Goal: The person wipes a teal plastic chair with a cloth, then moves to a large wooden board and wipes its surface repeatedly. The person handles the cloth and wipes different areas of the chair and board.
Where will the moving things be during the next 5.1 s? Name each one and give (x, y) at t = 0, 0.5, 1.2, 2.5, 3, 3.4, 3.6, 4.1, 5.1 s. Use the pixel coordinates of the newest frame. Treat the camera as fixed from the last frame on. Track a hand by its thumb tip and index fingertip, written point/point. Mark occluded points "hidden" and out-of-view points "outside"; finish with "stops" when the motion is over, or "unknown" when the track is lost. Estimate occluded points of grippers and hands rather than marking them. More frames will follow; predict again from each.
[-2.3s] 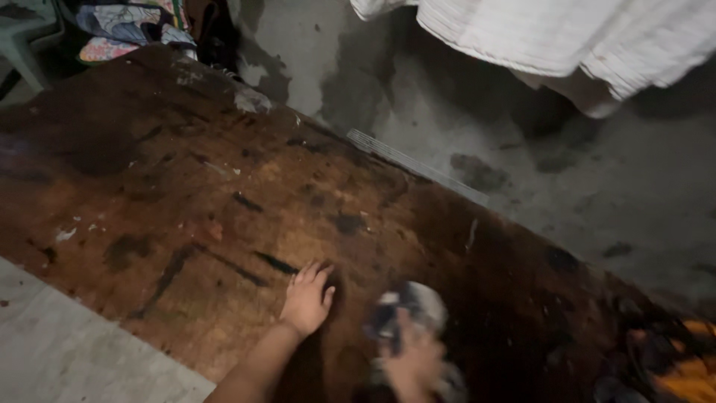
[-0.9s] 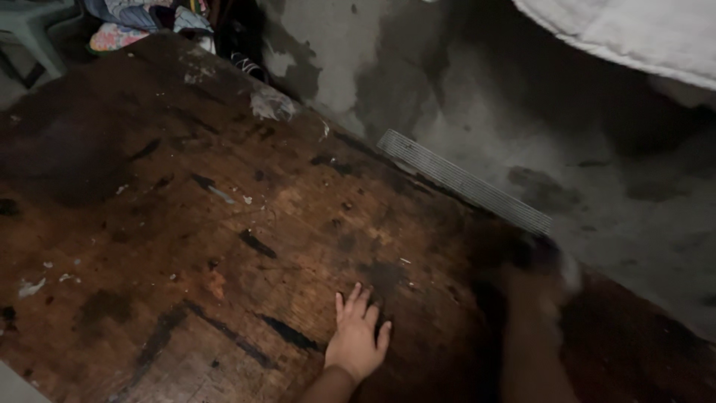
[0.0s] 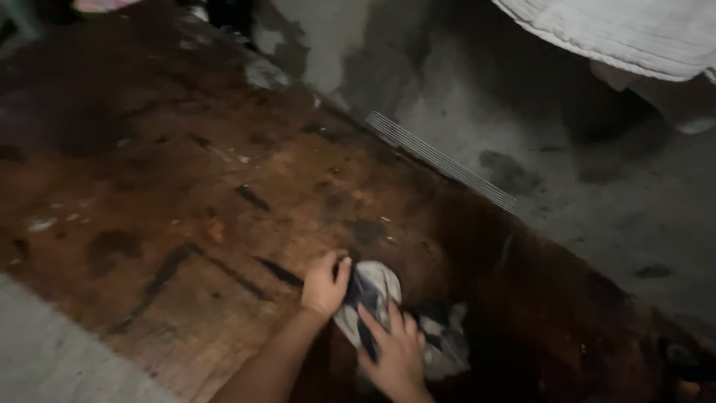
navy and white cloth: (383, 311) (306, 350) (261, 377) (243, 335) (94, 301) outside outside outside (152, 169)
left hand: (348, 262)/(344, 253) (249, 278)/(243, 264) (116, 280)/(108, 278) (193, 293)/(196, 279) (54, 222)/(60, 209) outside outside outside outside
right hand: (360, 353)/(360, 304) (253, 391)/(246, 362) outside/(239, 388) (242, 385)/(238, 339) (68, 351)/(58, 311) outside outside outside (140, 195)/(166, 170)

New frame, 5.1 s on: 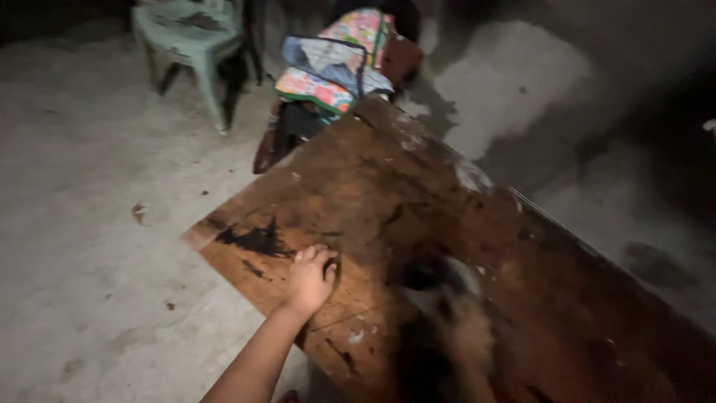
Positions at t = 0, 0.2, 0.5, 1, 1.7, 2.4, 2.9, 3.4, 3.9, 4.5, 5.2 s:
navy and white cloth: (439, 289) (541, 346) (557, 328) (382, 231) (572, 275) (360, 169) (352, 224) (357, 285) (345, 289) (274, 247) (356, 307)
left hand: (331, 266)/(333, 254) (351, 275)/(350, 254) (365, 288)/(362, 262) (363, 265)/(352, 249) (346, 218)/(338, 211) (339, 210)/(328, 193) (333, 236)/(323, 216) (333, 272)/(327, 265) (297, 267)/(295, 256) (246, 258)/(246, 247) (299, 269)/(296, 261)
right hand: (434, 313)/(448, 290) (520, 360)/(547, 346) (532, 316)/(557, 325) (362, 248)/(360, 221) (551, 273)/(582, 283) (342, 185)/(343, 161) (337, 259)/(325, 233) (338, 324)/(334, 293) (323, 326)/(310, 305) (263, 266)/(262, 258) (347, 336)/(353, 297)

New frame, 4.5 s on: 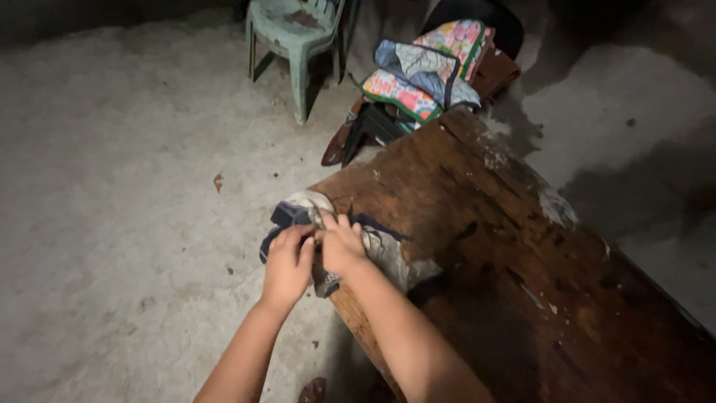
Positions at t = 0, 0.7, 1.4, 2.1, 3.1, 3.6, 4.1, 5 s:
navy and white cloth: (330, 235) (406, 310) (384, 221) outside (487, 300) (490, 237) (468, 323) (329, 242)
left hand: (309, 243)/(310, 232) (353, 262)/(351, 253) (357, 255)/(349, 247) (425, 271)/(424, 258) (422, 270)/(418, 262) (421, 269)/(417, 261) (416, 274)/(416, 265) (318, 286)/(318, 270)
right hand: (317, 251)/(317, 243) (393, 337)/(404, 300) (368, 238)/(372, 206) outside (474, 339)/(490, 301) (474, 258)/(494, 233) (454, 371)/(461, 326) (320, 276)/(309, 238)

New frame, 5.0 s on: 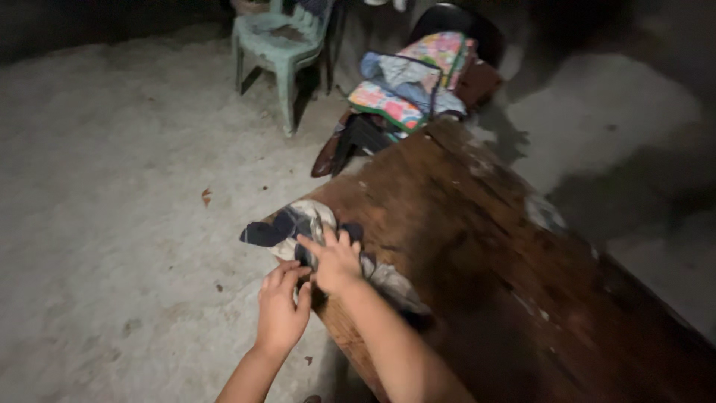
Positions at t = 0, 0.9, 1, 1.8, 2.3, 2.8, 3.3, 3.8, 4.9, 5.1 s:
navy and white cloth: (319, 241) outside outside outside outside outside outside outside outside outside
left hand: (307, 284)/(307, 268) outside outside outside outside outside outside outside outside outside
right hand: (310, 275)/(299, 237) outside outside outside outside outside outside outside outside outside

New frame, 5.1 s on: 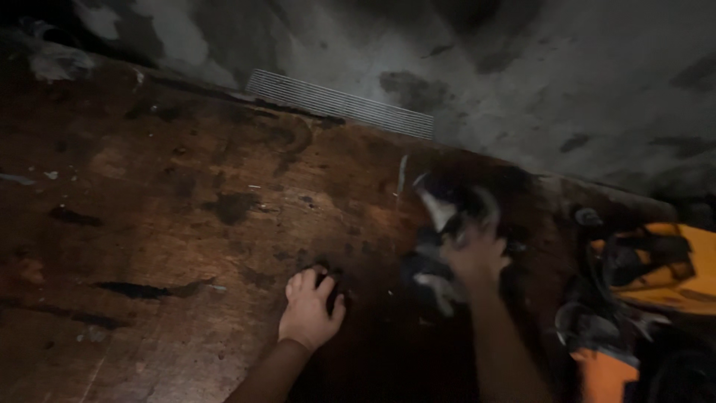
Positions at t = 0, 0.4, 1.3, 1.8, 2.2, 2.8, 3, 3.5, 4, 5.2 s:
navy and white cloth: (455, 224) (387, 323) (270, 312) (513, 366) outside outside outside outside outside outside
left hand: (340, 299)/(334, 281) (323, 305)/(322, 282) (256, 313)/(255, 293) (297, 351)/(303, 329) (253, 381)/(259, 353) outside/(179, 388) outside/(167, 395) outside outside outside
right hand: (443, 242)/(468, 218) (375, 373)/(391, 327) (265, 367)/(265, 323) (493, 402)/(528, 372) outside/(473, 396) outside/(227, 402) outside outside outside outside

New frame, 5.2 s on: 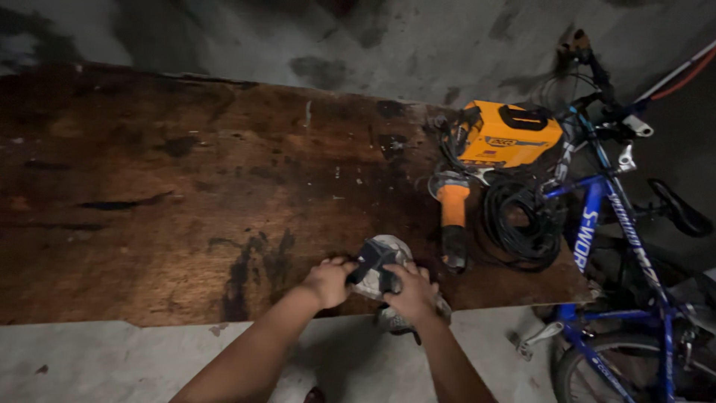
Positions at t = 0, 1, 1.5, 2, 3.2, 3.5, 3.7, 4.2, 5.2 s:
navy and white cloth: (386, 272) (165, 277) (94, 280) (66, 263) (81, 226) (107, 227) (55, 223) outside outside
left hand: (350, 288)/(356, 264) (140, 286)/(133, 260) (84, 278)/(85, 256) (63, 252)/(65, 235) (105, 207)/(96, 206) (117, 216)/(111, 212) (64, 208)/(57, 203) outside outside
right hand: (386, 300)/(387, 269) (167, 316)/(154, 284) (100, 322)/(105, 290) (65, 292)/(73, 264) (104, 257)/(98, 220) (109, 257)/(115, 233) (58, 254)/(64, 222) outside outside

